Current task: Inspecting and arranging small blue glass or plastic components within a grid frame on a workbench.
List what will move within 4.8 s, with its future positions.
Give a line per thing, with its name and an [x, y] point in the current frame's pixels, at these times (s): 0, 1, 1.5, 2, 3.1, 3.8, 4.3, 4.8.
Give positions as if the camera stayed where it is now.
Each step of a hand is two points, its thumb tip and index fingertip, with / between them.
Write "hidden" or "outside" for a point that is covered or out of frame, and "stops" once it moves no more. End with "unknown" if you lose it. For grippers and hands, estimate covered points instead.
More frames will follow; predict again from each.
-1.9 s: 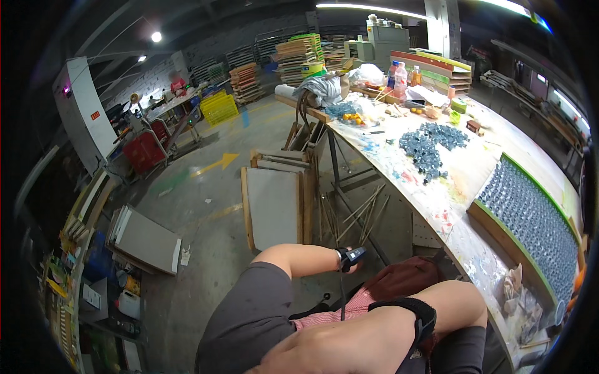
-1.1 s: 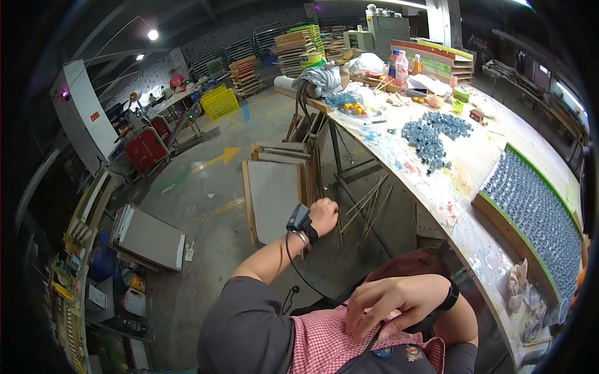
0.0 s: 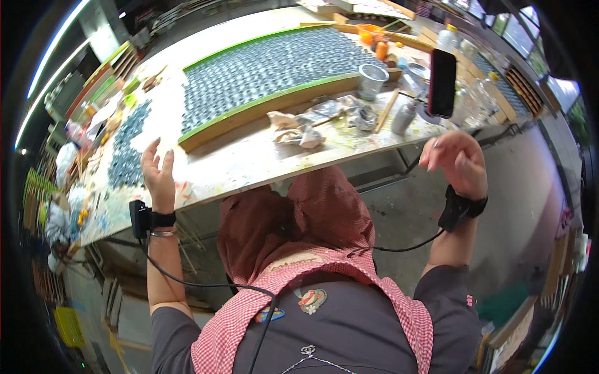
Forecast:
green-edged tray full of blue pieces: [271, 73] [271, 73] [271, 73] [273, 75] [284, 107] [283, 101] [282, 98] [270, 95]
left hand: [168, 151]/[159, 140] [188, 145]/[158, 125] [182, 147]/[161, 130] [187, 147]/[177, 139] [170, 147]/[178, 150] [191, 148]/[195, 151] [184, 146]/[187, 146] [169, 139]/[173, 139]
right hand: [465, 159]/[435, 145] [491, 112]/[480, 104] [486, 119]/[475, 114] [483, 111]/[465, 99] [329, 89]/[329, 108] [326, 94]/[323, 103] [318, 88]/[316, 93] [299, 68]/[302, 70]

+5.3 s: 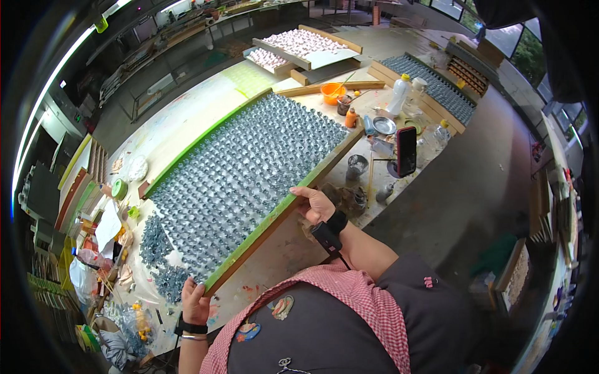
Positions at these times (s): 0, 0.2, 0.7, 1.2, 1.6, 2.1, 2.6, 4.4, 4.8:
green-edged tray full of blue pieces: [248, 178] [250, 180] [267, 201] [237, 193] [227, 185] [233, 181] [236, 183] [255, 141] [261, 133]
left hand: [202, 285]/[200, 278] [189, 293]/[188, 278] [165, 294]/[171, 269] [169, 243]/[180, 225] [179, 232]/[189, 215] [195, 239]/[202, 222] [213, 256]/[215, 238] [299, 233]/[292, 232] [296, 231]/[289, 232]
right hand: [294, 187]/[293, 187] [304, 191]/[303, 189] [347, 225]/[352, 222] [314, 246]/[315, 237] [315, 241]/[316, 233] [326, 230]/[332, 213] [335, 213]/[333, 204] [310, 90]/[310, 95] [306, 90]/[310, 99]

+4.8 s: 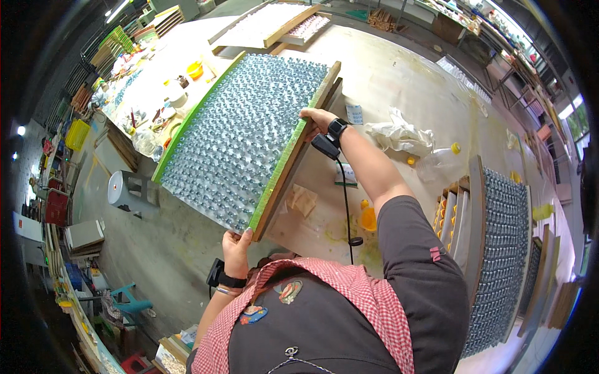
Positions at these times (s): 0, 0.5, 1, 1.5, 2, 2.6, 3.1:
green-edged tray full of blue pieces: [245, 138] [228, 142] [223, 134] [182, 123] stops
left hand: [248, 231]/[242, 230] [241, 231]/[236, 231] [212, 230]/[223, 238] [202, 238]/[207, 236] [241, 272]/[246, 272] [371, 346]/[372, 347] [416, 338]/[416, 338]
right hand: [296, 114]/[297, 122] [287, 117]/[296, 125] [276, 106]/[295, 116] [237, 140]/[255, 144] unknown

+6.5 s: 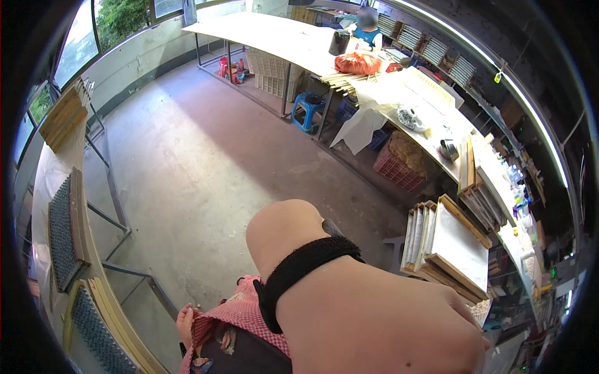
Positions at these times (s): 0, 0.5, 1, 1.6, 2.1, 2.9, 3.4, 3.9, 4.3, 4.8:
yellow-edged tray half filled with blue pieces: [94, 338] [94, 338] [94, 338] [94, 338] [94, 338] [94, 338] [94, 338] [94, 338] [94, 338] outside
right hand: [455, 293]/[399, 286] [451, 266]/[388, 266] [372, 187]/[332, 206] [306, 127]/[302, 134] [344, 159]/[345, 142] [329, 145]/[333, 133] [236, 350]/[215, 357] outside outside [78, 329]/[81, 321]

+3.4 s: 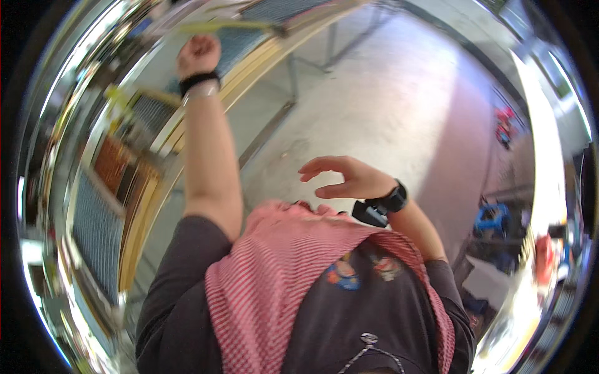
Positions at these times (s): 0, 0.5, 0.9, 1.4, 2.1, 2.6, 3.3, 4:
yellow-edged tray half filled with blue pieces: [223, 47] [223, 47] [223, 47] [178, 70] [191, 80] stops
small silvery-blue figurine piece: hidden hidden hidden hidden hidden hidden [116, 122] [119, 107]
left hand: [191, 42]/[191, 44] [106, 130]/[108, 130] [130, 127]/[131, 128] [171, 113]/[178, 111] [139, 147]/[134, 154] [143, 151]/[136, 156] [112, 128]/[111, 125] [113, 109]/[112, 110]
right hand: [322, 193]/[306, 171] [201, 225]/[174, 215] [223, 111]/[217, 111] [240, 28]/[248, 31] [249, 29]/[252, 33] stops

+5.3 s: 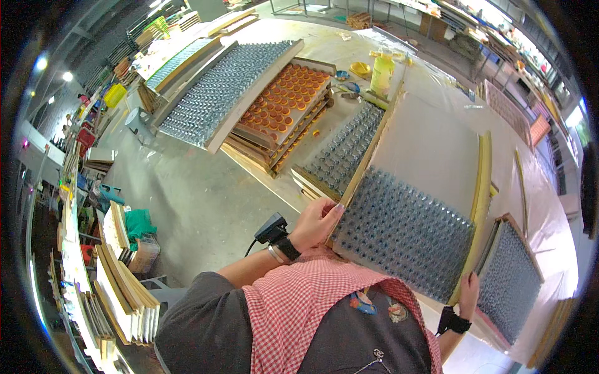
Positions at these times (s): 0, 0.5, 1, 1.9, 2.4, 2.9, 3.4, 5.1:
yellow-edged tray half filled with blue pieces: [421, 192] [424, 195] [396, 209] [122, 223] [129, 220] [136, 213] [138, 208] [141, 213]
left hand: [341, 209]/[334, 208] [349, 222]/[346, 221] [291, 259]/[292, 252] [123, 304]/[126, 301] [124, 295]/[133, 298] [132, 277]/[139, 282] [148, 268]/[154, 274] [145, 286]/[146, 286]
right hand: [467, 275]/[467, 275] [465, 270]/[466, 268] [456, 302]/[461, 295] [168, 217]/[178, 200] [158, 193]/[164, 186] [169, 192]/[174, 183] [169, 194]/[174, 182] [195, 169]/[194, 185]

